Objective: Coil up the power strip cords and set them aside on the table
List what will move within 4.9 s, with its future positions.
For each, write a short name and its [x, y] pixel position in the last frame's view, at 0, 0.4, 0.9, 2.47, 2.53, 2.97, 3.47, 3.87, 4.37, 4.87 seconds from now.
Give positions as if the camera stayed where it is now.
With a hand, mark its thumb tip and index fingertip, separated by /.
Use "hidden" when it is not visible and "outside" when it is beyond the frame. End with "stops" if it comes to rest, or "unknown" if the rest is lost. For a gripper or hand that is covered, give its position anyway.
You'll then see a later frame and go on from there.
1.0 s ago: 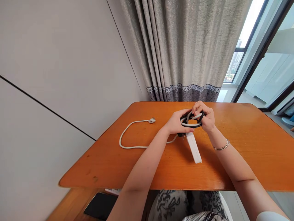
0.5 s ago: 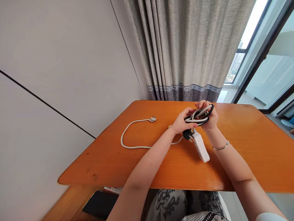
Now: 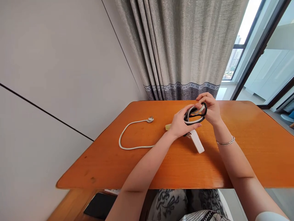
bundle of power strips with black and white cords: [193, 131] [194, 131] [198, 132] [199, 114] [201, 113] [202, 111] [170, 106] [142, 101] [161, 106] [158, 120]
left hand: [202, 126]/[196, 106] [201, 127]/[195, 111] [202, 126]/[197, 112] [196, 132]/[187, 104] [199, 134]/[191, 106] [203, 129]/[186, 105] unknown
right hand: [194, 103]/[198, 107] [204, 99]/[198, 111] [222, 89]/[214, 108] [208, 92]/[208, 93] [214, 91]/[213, 93] [222, 93]/[215, 96] [196, 101]/[192, 102] [151, 155]/[147, 158] [155, 152]/[152, 138] [159, 151]/[159, 137]

